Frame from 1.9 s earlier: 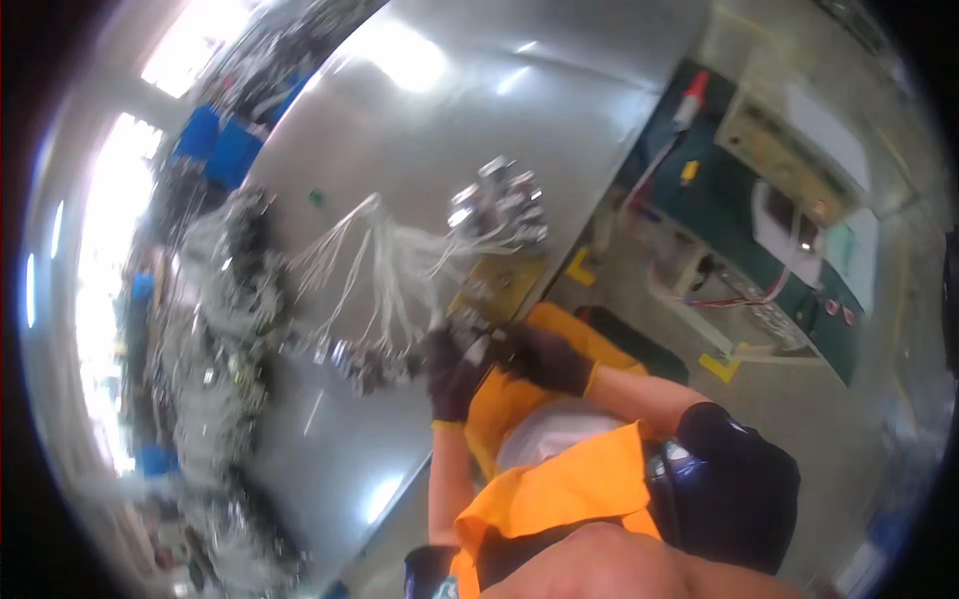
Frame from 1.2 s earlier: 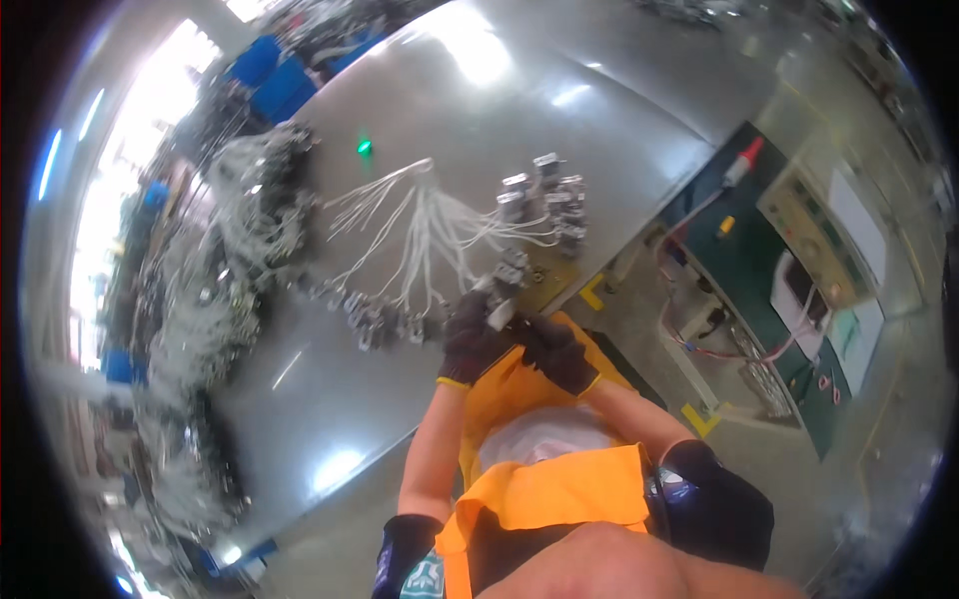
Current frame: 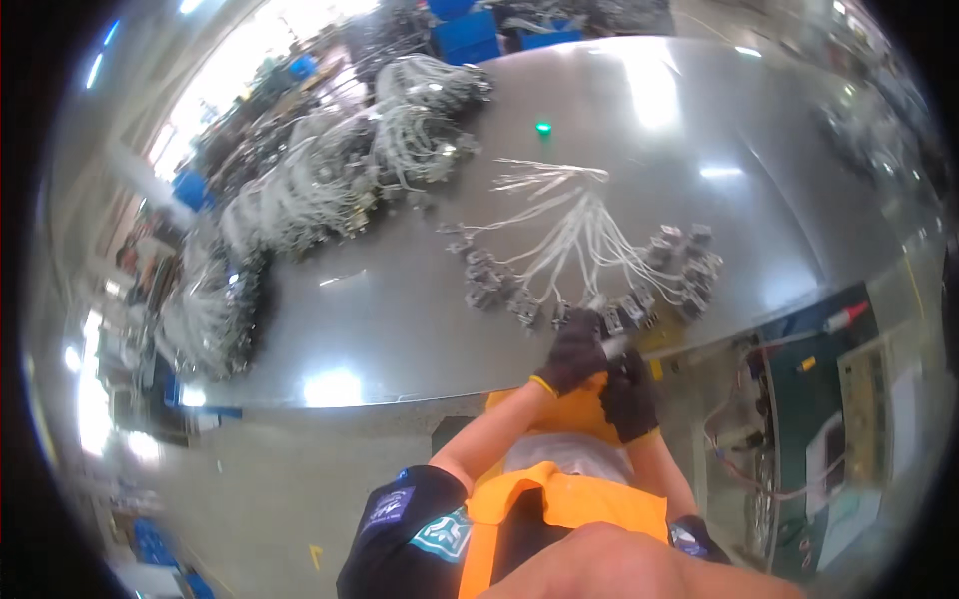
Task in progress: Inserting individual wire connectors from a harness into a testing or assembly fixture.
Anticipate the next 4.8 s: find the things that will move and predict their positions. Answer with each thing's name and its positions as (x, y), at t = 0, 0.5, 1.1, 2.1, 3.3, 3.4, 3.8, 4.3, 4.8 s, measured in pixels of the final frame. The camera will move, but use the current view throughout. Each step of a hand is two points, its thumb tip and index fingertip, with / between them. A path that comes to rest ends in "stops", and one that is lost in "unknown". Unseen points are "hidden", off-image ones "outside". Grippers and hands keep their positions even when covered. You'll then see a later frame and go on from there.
bundle of white wires with metal connectors: (589, 247) (586, 236) (586, 237) (587, 243) (569, 245) (568, 246) (578, 260) (594, 251) (583, 250)
small metal test pin: hidden hidden hidden hidden hidden hidden hidden (665, 324) (618, 357)
left hand: (617, 346)/(605, 307) (620, 333)/(609, 298) (626, 326)/(618, 301) (527, 315)/(541, 279) (536, 339)/(558, 302) (543, 337)/(561, 300) (573, 325)/(577, 293) (595, 330)/(589, 297) (604, 337)/(593, 298)
right hand: (621, 357)/(608, 360) (653, 334)/(654, 316) (620, 358)/(612, 355) (571, 344)/(561, 336) (567, 355)/(557, 360) (566, 355)/(556, 360) (643, 316)/(632, 316) (680, 327)/(666, 322) (630, 361)/(620, 355)

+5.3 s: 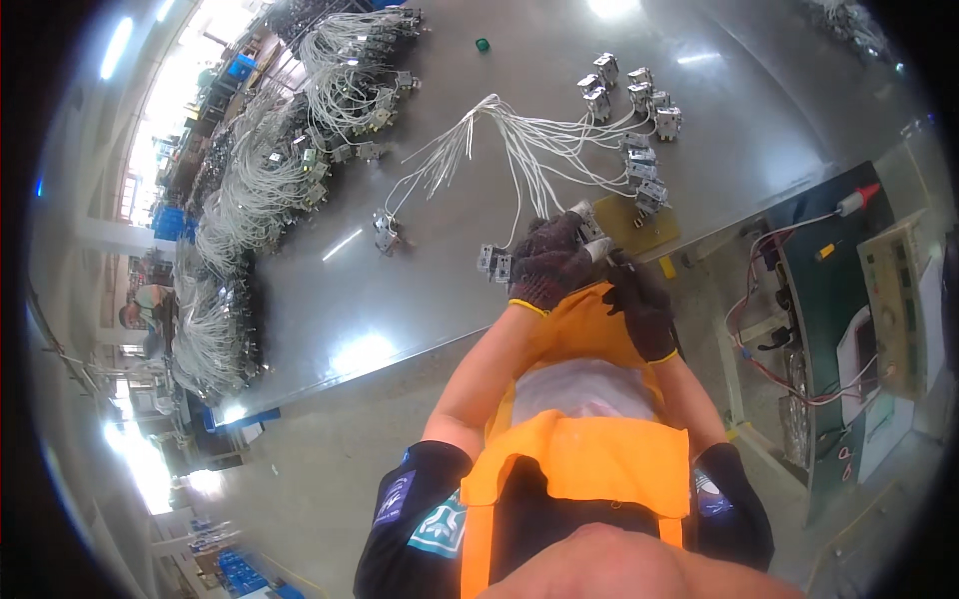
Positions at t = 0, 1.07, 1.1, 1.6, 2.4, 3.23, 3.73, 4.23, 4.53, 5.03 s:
small metal test pin: hidden hidden hidden (623, 256) hidden hidden hidden (656, 204) (624, 269) hidden
left hand: (602, 246)/(582, 209) (598, 254)/(582, 224) (596, 252)/(582, 227) (597, 251)/(582, 212) (581, 263)/(573, 231) (595, 247)/(578, 218) (605, 253)/(589, 216) (579, 247)/(571, 212) (586, 250)/(569, 218) (606, 239)/(591, 211)
right hand: (612, 277)/(607, 263) (624, 247)/(618, 230) (627, 232)/(622, 209) (636, 261)/(623, 255) (578, 292)/(573, 265) (594, 284)/(589, 259) (603, 279)/(593, 265) (661, 223)/(653, 206) (641, 277)/(628, 263) (608, 270)/(602, 258)

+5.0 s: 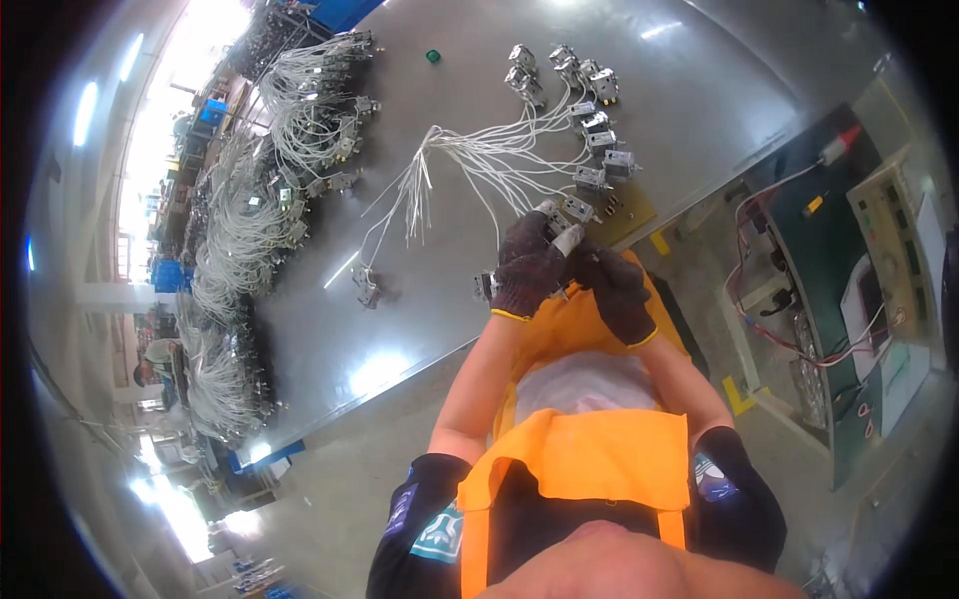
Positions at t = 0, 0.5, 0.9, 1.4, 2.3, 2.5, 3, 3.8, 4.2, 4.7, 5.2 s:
bundle of white wires with metal connectors: (506, 162) (503, 161) (514, 162) (515, 146) (517, 161) (513, 155) (503, 160) (490, 172) (500, 182) (504, 152) (502, 154)
small metal test pin: hidden hidden hidden hidden hidden hidden hidden (594, 265) (598, 243) (602, 214) (590, 273)
left hand: (578, 234)/(558, 208) (584, 232)/(570, 214) (552, 238)/(533, 195) (527, 222)/(514, 203) (584, 247)/(576, 209) (583, 227)/(578, 209) (596, 219)/(570, 193) (541, 292)/(506, 231) (533, 293)/(532, 266) (551, 251)/(542, 211) (557, 243)/(547, 202)
right hand: (585, 264)/(577, 253) (592, 257)/(576, 263) (559, 293)/(549, 280) (578, 191)/(568, 183) (583, 271)/(568, 257) (590, 274)/(578, 262) (591, 272)/(574, 261) (606, 267)/(589, 258) (565, 277)/(554, 269) (616, 210)/(602, 209) (601, 274)/(591, 263)

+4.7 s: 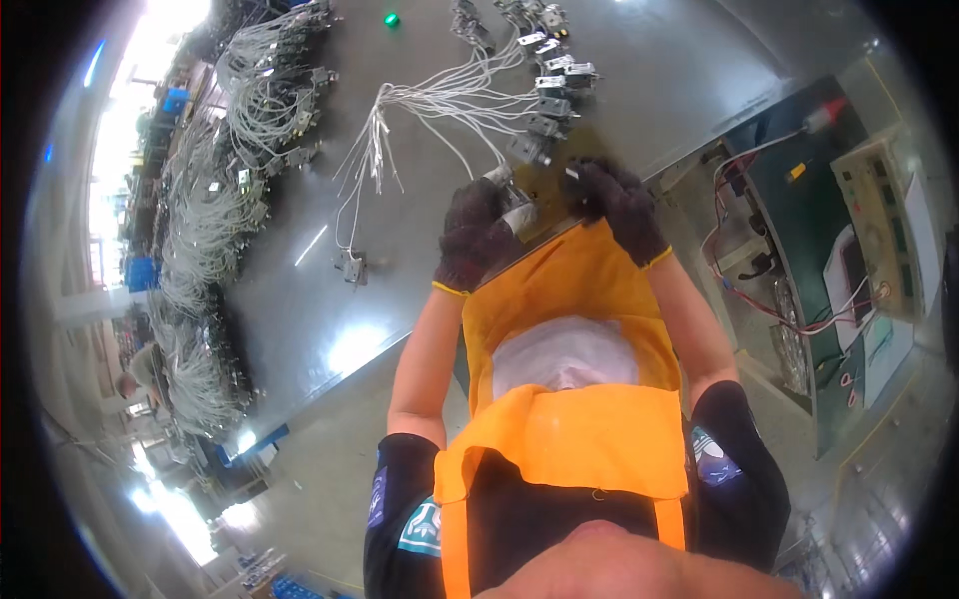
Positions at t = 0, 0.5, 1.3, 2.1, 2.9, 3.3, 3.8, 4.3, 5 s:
small metal test pin: (571, 174) (559, 236) hidden hidden hidden hidden hidden hidden hidden
left hand: (517, 214)/(507, 173) (524, 206)/(512, 163) (545, 198)/(521, 175) (526, 213)/(500, 178) (542, 202)/(517, 180) (538, 200)/(536, 182) (529, 205)/(518, 169) (544, 193)/(526, 170) (536, 202)/(513, 165)
right hand: (586, 170)/(571, 168) (572, 237)/(560, 226) (552, 228)/(540, 218) (570, 214)/(557, 217) (545, 230)/(537, 214) (547, 238)/(531, 231) (537, 245)/(526, 238) (562, 214)/(552, 215) (583, 187)/(578, 175)

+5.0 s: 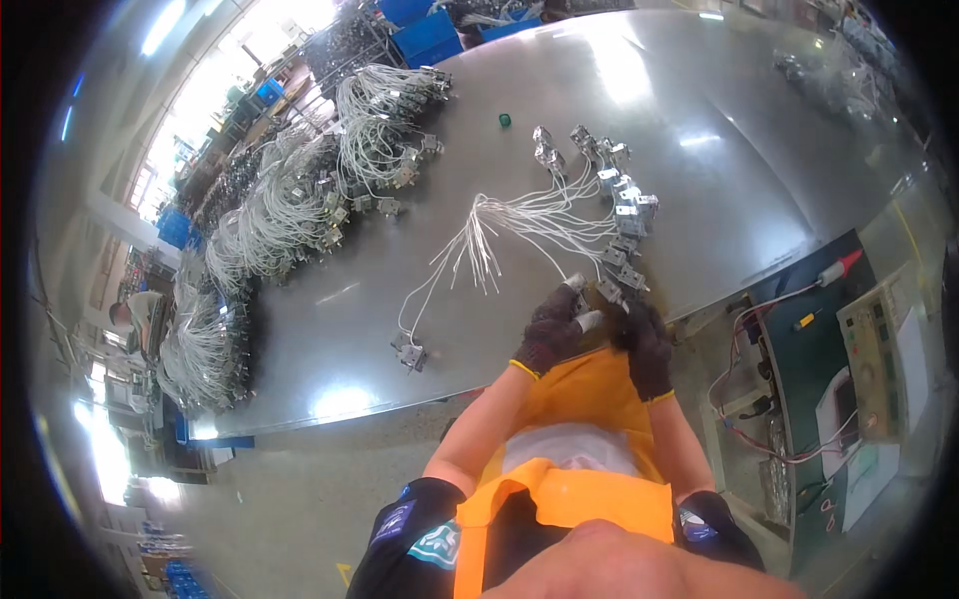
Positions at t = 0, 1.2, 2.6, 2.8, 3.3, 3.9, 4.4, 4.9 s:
small metal test pin: hidden hidden hidden hidden (511, 333) hidden hidden (616, 325)
left hand: (590, 318)/(580, 282) (614, 307)/(604, 282) (464, 371)/(464, 345) (469, 387)/(467, 356) (509, 387)/(488, 337) (531, 376)/(534, 357) (560, 327)/(553, 290) (584, 325)/(570, 290)
right hand: (632, 314)/(629, 303) (618, 337)/(614, 339) (483, 340)/(474, 341) (483, 350)/(475, 343) (526, 327)/(509, 326) (560, 354)/(554, 343) (596, 282)/(586, 271) (633, 325)/(619, 320)

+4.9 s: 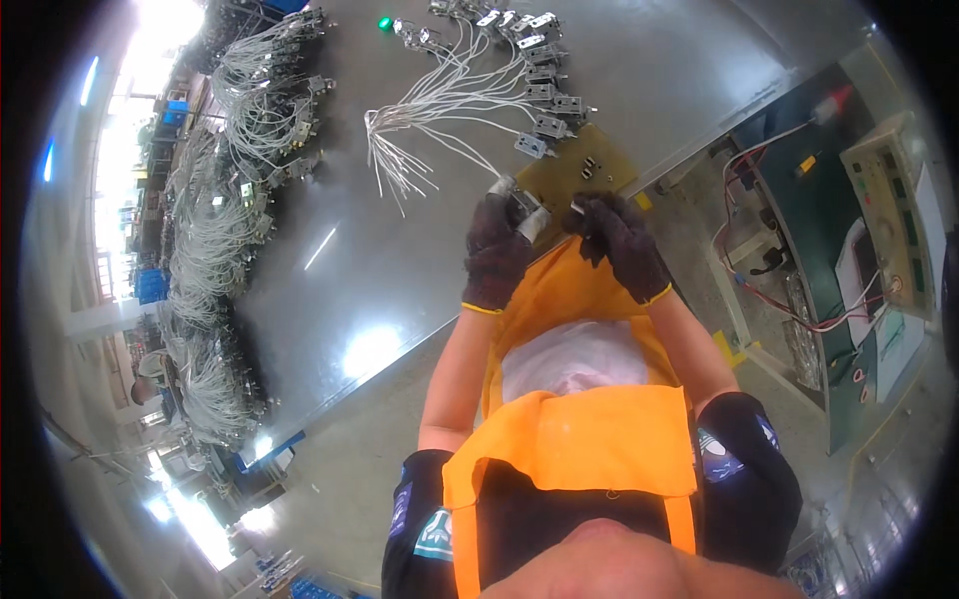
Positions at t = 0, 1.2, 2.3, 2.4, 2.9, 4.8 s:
bundle of white wires with metal connectors: (468, 108) (466, 105) (464, 101) (469, 97) (443, 104) (443, 104)
small metal test pin: (577, 208) (556, 211) hidden hidden hidden hidden
left hand: (541, 216)/(512, 182) (543, 224)/(523, 177) (547, 194)/(535, 165) (549, 191)/(542, 169) (322, 156)/(310, 139) (302, 161)/(277, 170)
right hand: (597, 203)/(580, 200) (571, 228)/(559, 236) (560, 234)/(550, 219) (558, 233)/(549, 221) (765, 204)/(779, 184) (573, 34)/(561, 7)

